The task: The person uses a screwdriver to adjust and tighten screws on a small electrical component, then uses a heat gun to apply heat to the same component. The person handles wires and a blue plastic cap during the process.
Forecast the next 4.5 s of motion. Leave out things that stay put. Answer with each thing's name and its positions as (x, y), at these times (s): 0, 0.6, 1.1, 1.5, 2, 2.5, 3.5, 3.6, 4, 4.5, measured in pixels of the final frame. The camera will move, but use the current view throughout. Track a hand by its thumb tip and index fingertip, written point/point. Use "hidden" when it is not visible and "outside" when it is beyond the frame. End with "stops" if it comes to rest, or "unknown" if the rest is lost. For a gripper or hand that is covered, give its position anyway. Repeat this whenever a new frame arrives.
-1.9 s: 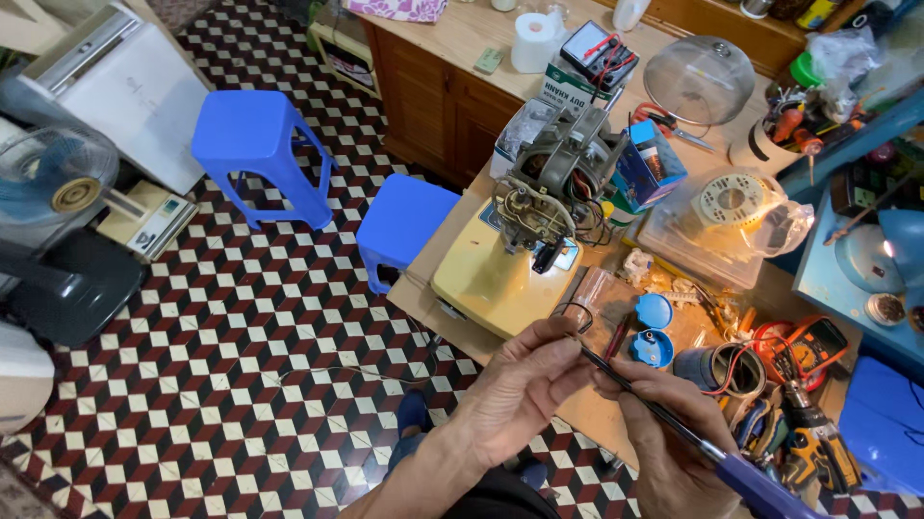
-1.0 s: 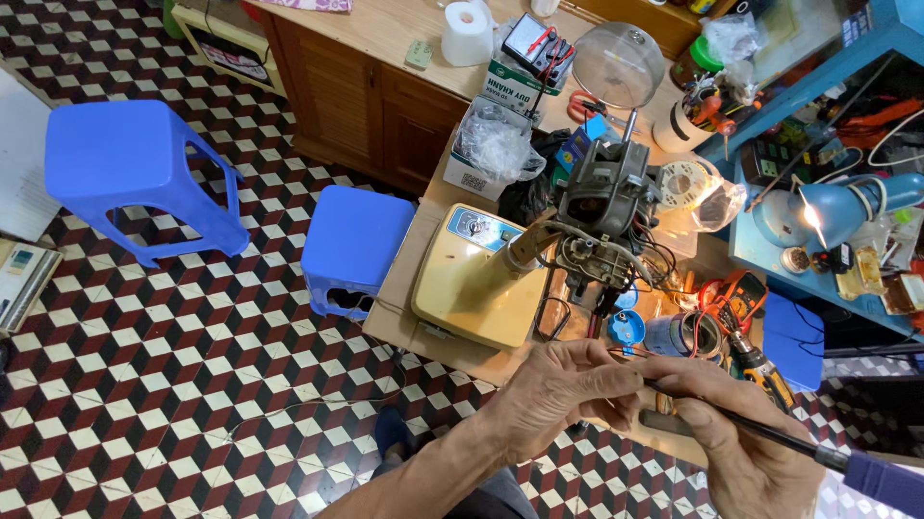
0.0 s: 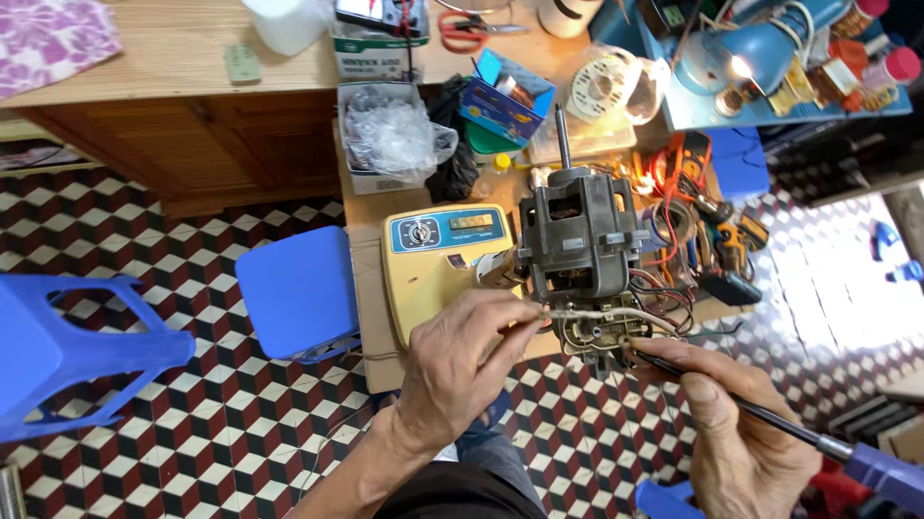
purple-handled screwdriver: (858, 460) (848, 462) (890, 426) (923, 444) (816, 357) (797, 349) (757, 322) (750, 317) (851, 385) (873, 405)
left hand: (538, 331)/(528, 309) (546, 349)/(542, 328) (569, 371)/(554, 336) (627, 371)/(640, 341) (616, 363)/(635, 340) (617, 360)/(630, 334) (729, 428)/(727, 362) (810, 476)/(804, 370) (848, 420)/(856, 363) (810, 410)/(839, 349)
right hand: (697, 377)/(680, 356) (692, 367)/(671, 354) (720, 368)/(695, 354) (750, 383)/(728, 367) (689, 361)/(677, 353) (681, 361)/(668, 355) (667, 359)/(657, 346) (660, 360)/(661, 354) (739, 390)/(729, 367) outside

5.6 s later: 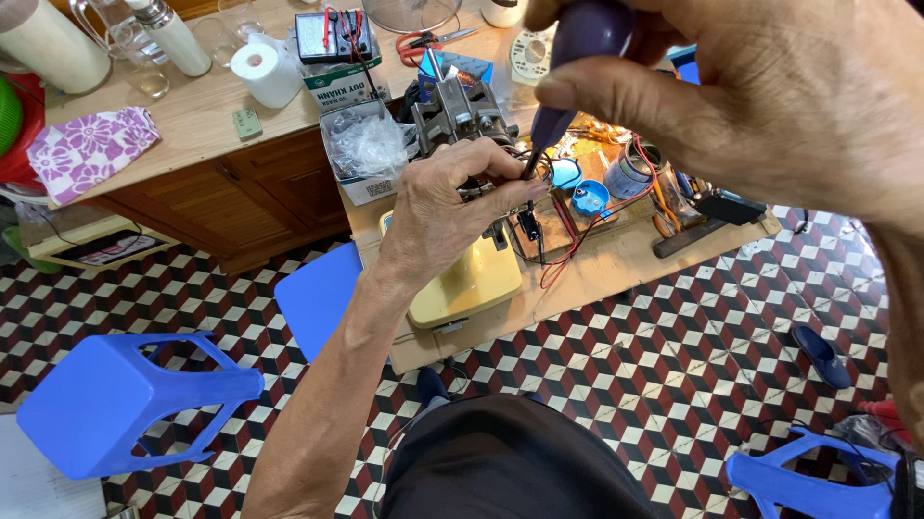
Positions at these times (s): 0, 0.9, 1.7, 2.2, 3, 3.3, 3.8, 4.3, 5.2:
purple-handled screwdriver: (550, 124) (560, 97) (540, 115) (590, 118) (613, 126) (633, 135) (617, 138) (606, 138) (630, 151)
left hand: (535, 195)/(524, 183) (475, 232)/(504, 217) (483, 229)/(520, 213) (474, 231)/(519, 215) (479, 233)/(515, 218) (480, 233)/(509, 226) (476, 233)/(506, 225) (474, 231)/(512, 219) (469, 231)/(506, 218)
right hand: (575, 98)/(575, 21) (620, 99)/(575, 36) (590, 102)/(542, 84) (624, 124)/(604, 87) (640, 151)/(630, 78) (697, 143)/(682, 73) (686, 144)/(658, 58) (660, 126)/(659, 66) (659, 157)/(630, 120)

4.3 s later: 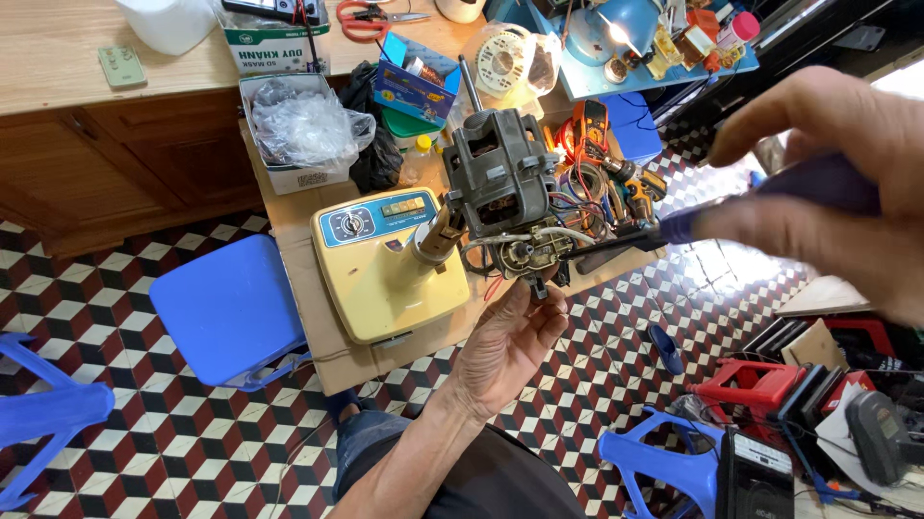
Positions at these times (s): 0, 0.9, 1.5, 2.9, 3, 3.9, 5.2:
purple-handled screwdriver: (676, 229) (704, 250) (690, 282) (695, 280) (718, 272) (727, 275) (691, 269)
right hand: (738, 236)/(738, 181) (732, 262)/(710, 224) (777, 295)/(720, 255) (736, 303)/(701, 255) (716, 302)/(710, 259) (707, 312)/(730, 272) (731, 301)/(700, 243)

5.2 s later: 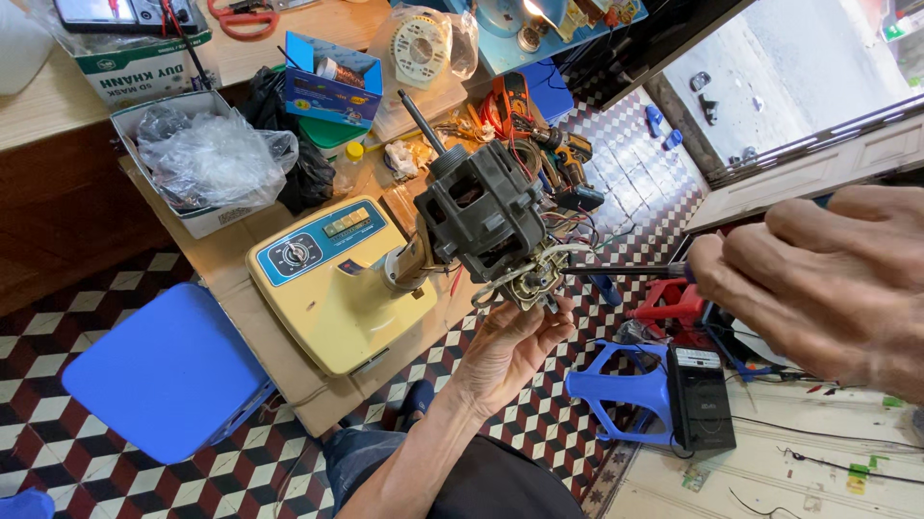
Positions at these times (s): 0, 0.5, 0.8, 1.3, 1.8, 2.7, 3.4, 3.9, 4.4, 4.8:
purple-handled screwdriver: (684, 270) (689, 276) (685, 258) (665, 267) (651, 235) (746, 232) (566, 203) (523, 184) (539, 172) (552, 172)
small black capacitor: hidden hidden hidden hidden (553, 257) (553, 257) (522, 226) (529, 229) (517, 233) (519, 229)
left hand: (531, 312)/(551, 303) (531, 314)/(547, 303) (529, 315)/(547, 300) (527, 312)/(544, 298) (522, 299)/(540, 272) (536, 280)/(530, 247) (548, 228)/(525, 221) (540, 234)/(529, 225) (538, 226)/(503, 233) (542, 232)/(502, 235)
right hand: (724, 295)/(689, 246) (714, 305)/(698, 254) (705, 288)/(713, 260) (749, 294)/(739, 229) (682, 225)/(701, 158) (759, 215)/(783, 156) (564, 235)/(554, 229) (536, 212)/(530, 213) (545, 200)/(537, 200) (561, 188)/(539, 175)

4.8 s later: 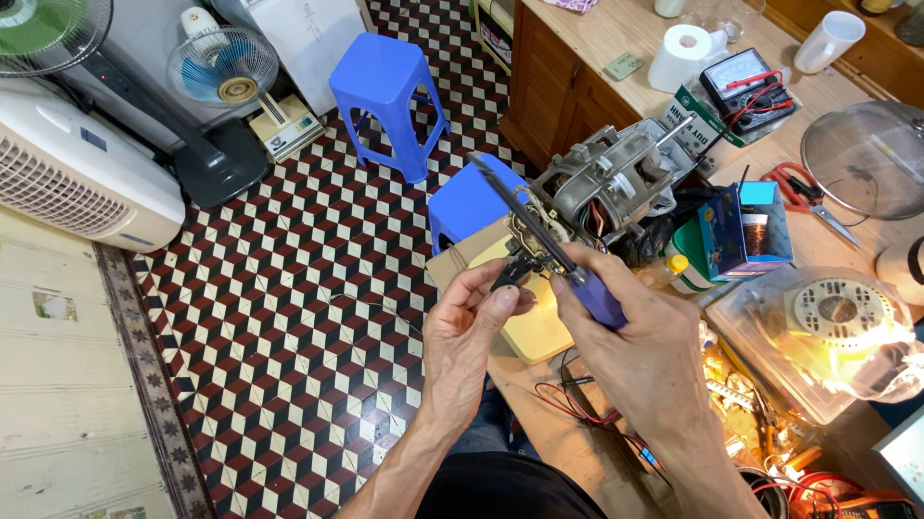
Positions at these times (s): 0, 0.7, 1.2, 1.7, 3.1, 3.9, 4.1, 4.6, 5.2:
purple-handled screwdriver: (577, 278) (578, 266) (571, 267) (580, 262) (590, 256) (595, 261) stops
small black capacitor: (513, 272) (519, 269) (519, 273) (518, 270) (528, 265) stops
left hand: (507, 293)/(509, 266) (512, 280)/(519, 270) (510, 273)/(521, 282) (516, 272)/(513, 284) (519, 267)/(531, 276) (528, 277)/(526, 272) (529, 279)/(527, 272) (543, 293)/(531, 264) (538, 290)/(529, 271)
right hand: (558, 292)/(568, 257) (554, 275)/(569, 260) (552, 274)/(566, 254) (553, 271)/(562, 256) (565, 264)/(572, 250) stops

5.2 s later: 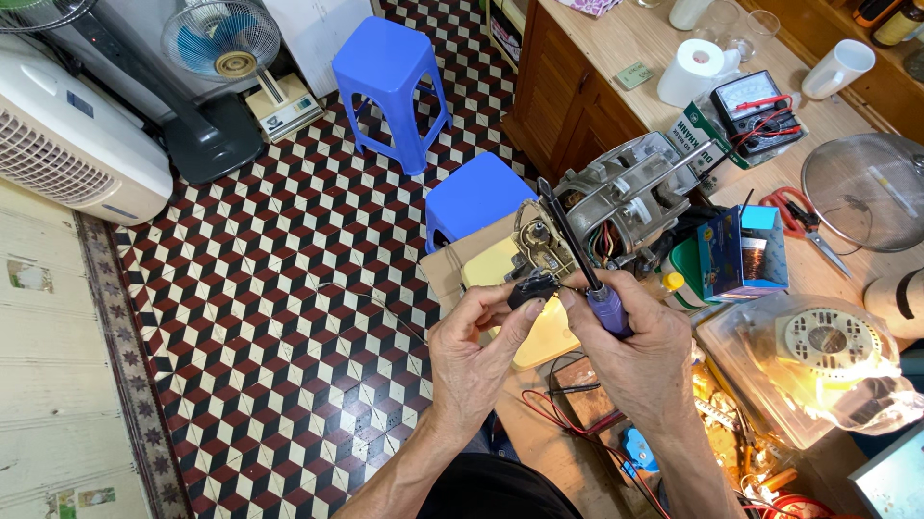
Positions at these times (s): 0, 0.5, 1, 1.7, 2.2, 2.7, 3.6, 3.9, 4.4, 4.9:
purple-handled screwdriver: (598, 293) (595, 294) (595, 293) (602, 288) (603, 293) (655, 427) outside outside outside outside
small black capacitor: (531, 291) (531, 297) (529, 294) (478, 243) (509, 311) (553, 404) outside outside outside outside
left hand: (535, 315)/(526, 294) (525, 310)/(528, 311) (536, 311)/(524, 300) (496, 258)/(475, 250) (505, 315)/(508, 315) (549, 412)/(547, 399) outside outside outside outside
right hand: (568, 298)/(573, 281) (566, 300)/(571, 285) (567, 299)/(570, 285) (572, 293)/(577, 280) (572, 300)/(576, 280) (610, 423)/(604, 398) outside outside outside outside

